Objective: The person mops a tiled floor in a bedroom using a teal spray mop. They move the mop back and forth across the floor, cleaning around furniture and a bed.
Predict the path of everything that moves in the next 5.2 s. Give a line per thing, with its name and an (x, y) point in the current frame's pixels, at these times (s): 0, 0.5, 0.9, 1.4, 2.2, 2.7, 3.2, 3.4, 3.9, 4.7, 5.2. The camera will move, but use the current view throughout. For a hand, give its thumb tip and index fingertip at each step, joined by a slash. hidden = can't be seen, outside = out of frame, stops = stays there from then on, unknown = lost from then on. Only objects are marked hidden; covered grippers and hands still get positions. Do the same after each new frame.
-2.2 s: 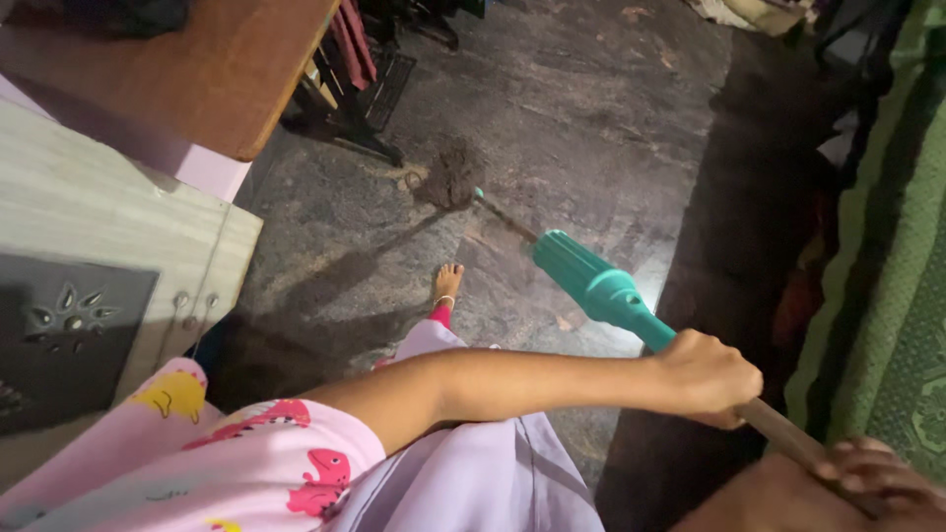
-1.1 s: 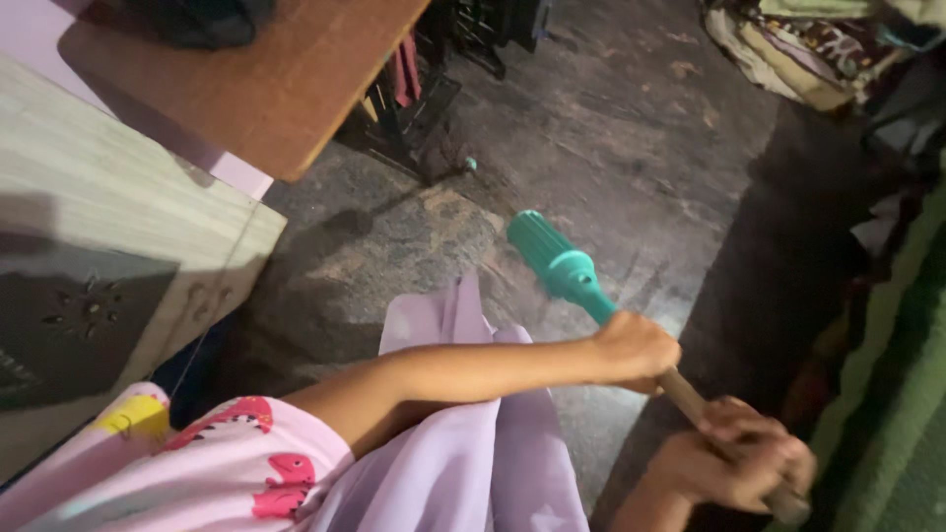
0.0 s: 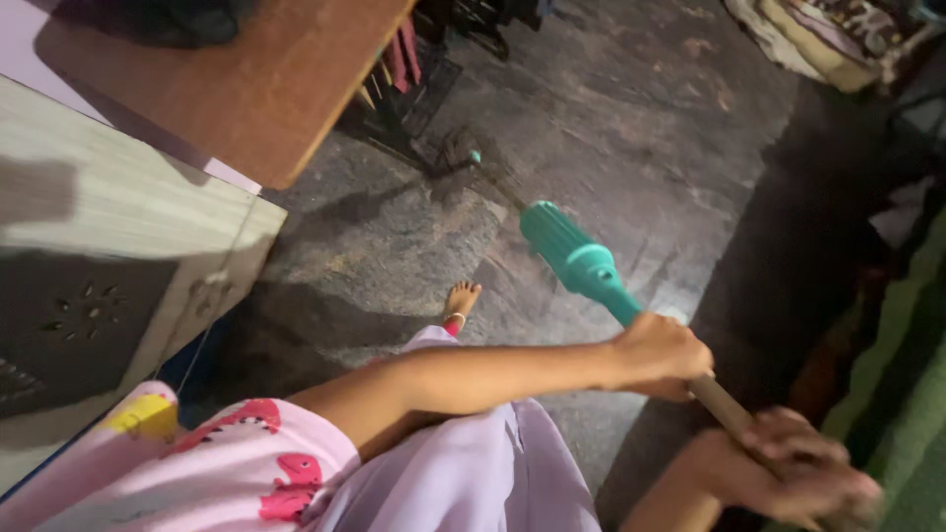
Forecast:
string mop with teal wringer: (576, 257) (525, 192) (616, 299) (650, 349) (511, 167) (540, 195) (589, 302) (582, 298) (532, 201) (581, 259) (647, 401)
left hand: (690, 391)/(683, 379) (600, 294)/(609, 291) (722, 433)/(715, 427) (791, 493)/(743, 490) (564, 244)/(543, 252) (594, 274)/(573, 281) (660, 407)/(647, 404) (661, 397)/(642, 395) (598, 294)/(577, 299) (685, 384)/(670, 381) outside
right hand: (858, 490)/(804, 447) (679, 329)/(656, 355) outside outside (521, 299)/(527, 302) (577, 309)/(565, 330) (757, 520)/(706, 508) (742, 511)/(699, 493) (587, 356)/(581, 359) (754, 460)/(720, 459) outside

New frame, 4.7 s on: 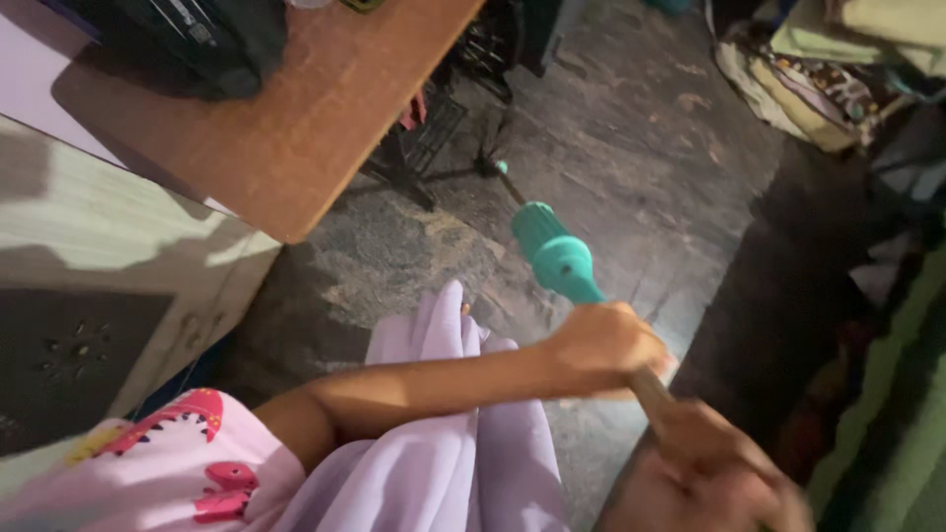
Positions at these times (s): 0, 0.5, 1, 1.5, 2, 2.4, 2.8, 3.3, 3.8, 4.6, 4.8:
string mop with teal wringer: (556, 256) (615, 387) (610, 263) (633, 114) (635, 193) (638, 329) (626, 231) (640, 52) (661, 78) (740, 282) (750, 230)
left hand: (652, 375)/(638, 373) outside/(685, 521) (679, 371)/(649, 369) (667, 209)/(650, 212) (664, 302)/(654, 301) (668, 451)/(636, 443) (638, 329)/(609, 330) (647, 150)/(625, 152) (668, 170)/(654, 165) (733, 398)/(699, 390) (726, 341)/(697, 336)
right hand: (706, 431)/(679, 437) outside (699, 472)/(683, 452) (682, 200)/(662, 222) (716, 312)/(687, 322) outside (626, 380)/(615, 384) (613, 130)/(615, 157) (641, 154)/(645, 184) (785, 477)/(738, 452) (772, 378)/(735, 374)

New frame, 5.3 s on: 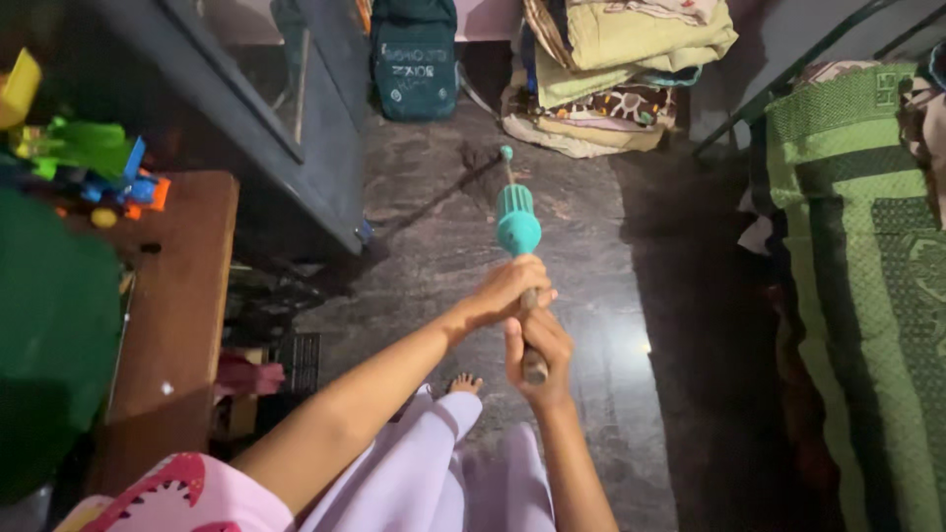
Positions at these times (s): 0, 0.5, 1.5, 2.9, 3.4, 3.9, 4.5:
string mop with teal wringer: (517, 225) (552, 320) (666, 409) outside (789, 467) (836, 189) (809, 206)
left hand: (555, 295)/(537, 298) (603, 389)/(584, 391) (710, 512)/(702, 502) outside (769, 530)/(733, 520) (789, 265)/(763, 265) (769, 270)/(748, 267)
right hand: (512, 318)/(525, 344) (587, 441)/(595, 480) outside outside outside (805, 234)/(793, 270) (757, 251)/(763, 276)

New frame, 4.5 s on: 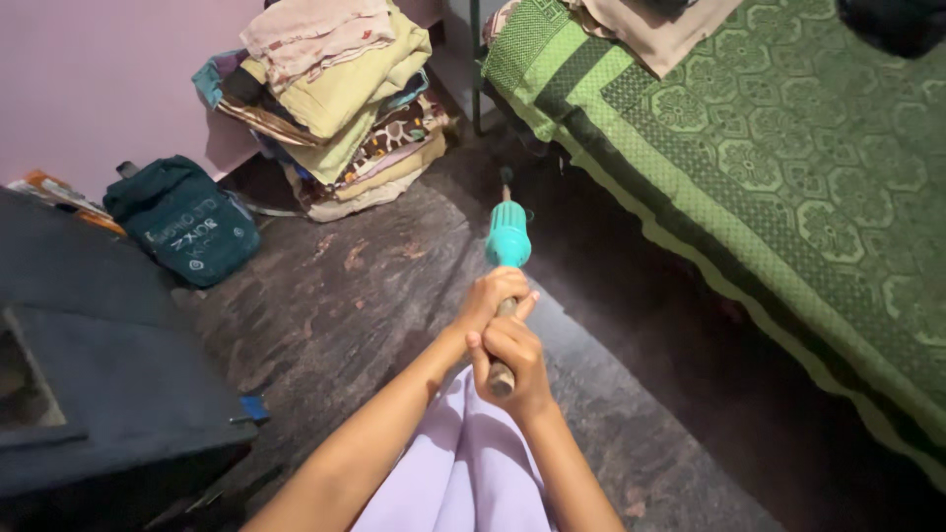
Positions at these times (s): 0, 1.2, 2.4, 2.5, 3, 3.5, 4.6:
string mop with teal wringer: (507, 239) (627, 467) outside outside outside (652, 427) outside
left hand: (536, 295)/(519, 304) (629, 506)/(604, 517) outside outside outside (667, 503)/(639, 495) outside
right hand: (474, 334)/(491, 355) outside outside outside outside outside outside

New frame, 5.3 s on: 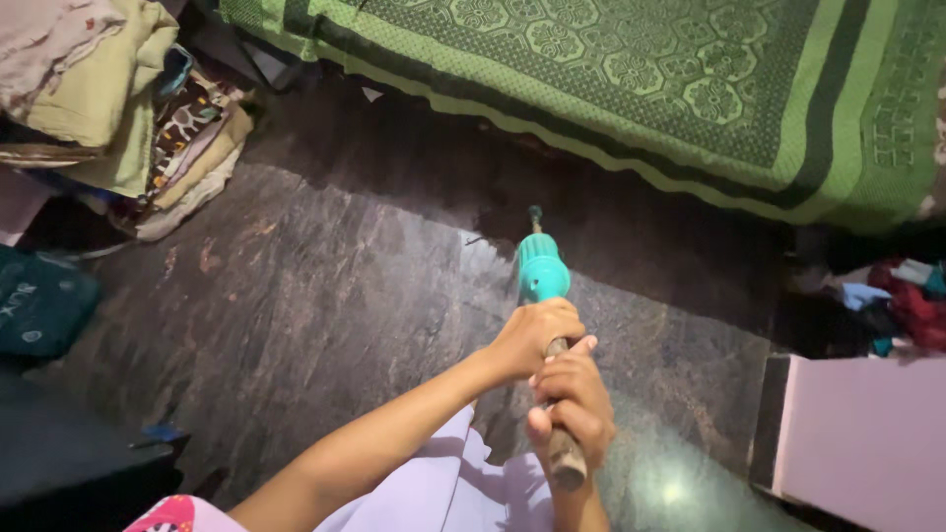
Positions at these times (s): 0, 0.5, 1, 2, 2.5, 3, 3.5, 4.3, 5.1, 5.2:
string mop with teal wringer: (542, 270) (523, 211) (600, 358) (370, 491) (279, 461) (377, 452) (515, 429) outside (521, 426) (523, 425)
left hand: (592, 344)/(571, 346) (572, 287)/(553, 279) (680, 382)/(682, 362) (458, 414)/(458, 417) (381, 392)/(370, 409) (466, 382)/(463, 383) (620, 388)/(612, 382) (458, 461)/(454, 457) (632, 376)/(626, 367) (632, 374)/(625, 366)
right hand: (525, 419)/(557, 412) (516, 289)/(521, 307) outside outside outside/(440, 513) (585, 493)/(604, 506) (816, 459)/(793, 471) (549, 466)/(567, 495) (829, 367)/(810, 383) (845, 364)/(826, 375)

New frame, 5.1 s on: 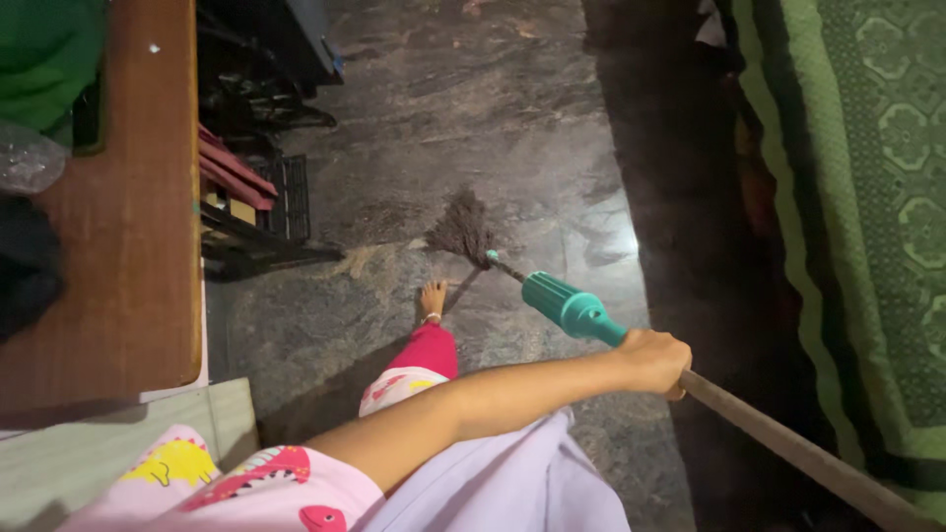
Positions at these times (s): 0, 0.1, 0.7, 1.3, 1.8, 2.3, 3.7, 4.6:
string mop with teal wringer: (573, 309) (573, 312) (446, 255) (324, 231) (462, 309) (462, 330) (462, 362) (347, 199)
left hand: (670, 392)/(671, 384) (671, 392)/(671, 383) (530, 286)/(519, 288) (433, 254)/(424, 263) (549, 336)/(540, 336) (546, 362)/(545, 358) (545, 376)/(539, 376) (453, 242)/(440, 251)
right hand: outside/(927, 515) outside/(936, 531) (543, 434)/(551, 413) (448, 312)/(465, 349) outside outside outside (387, 378)/(421, 370)

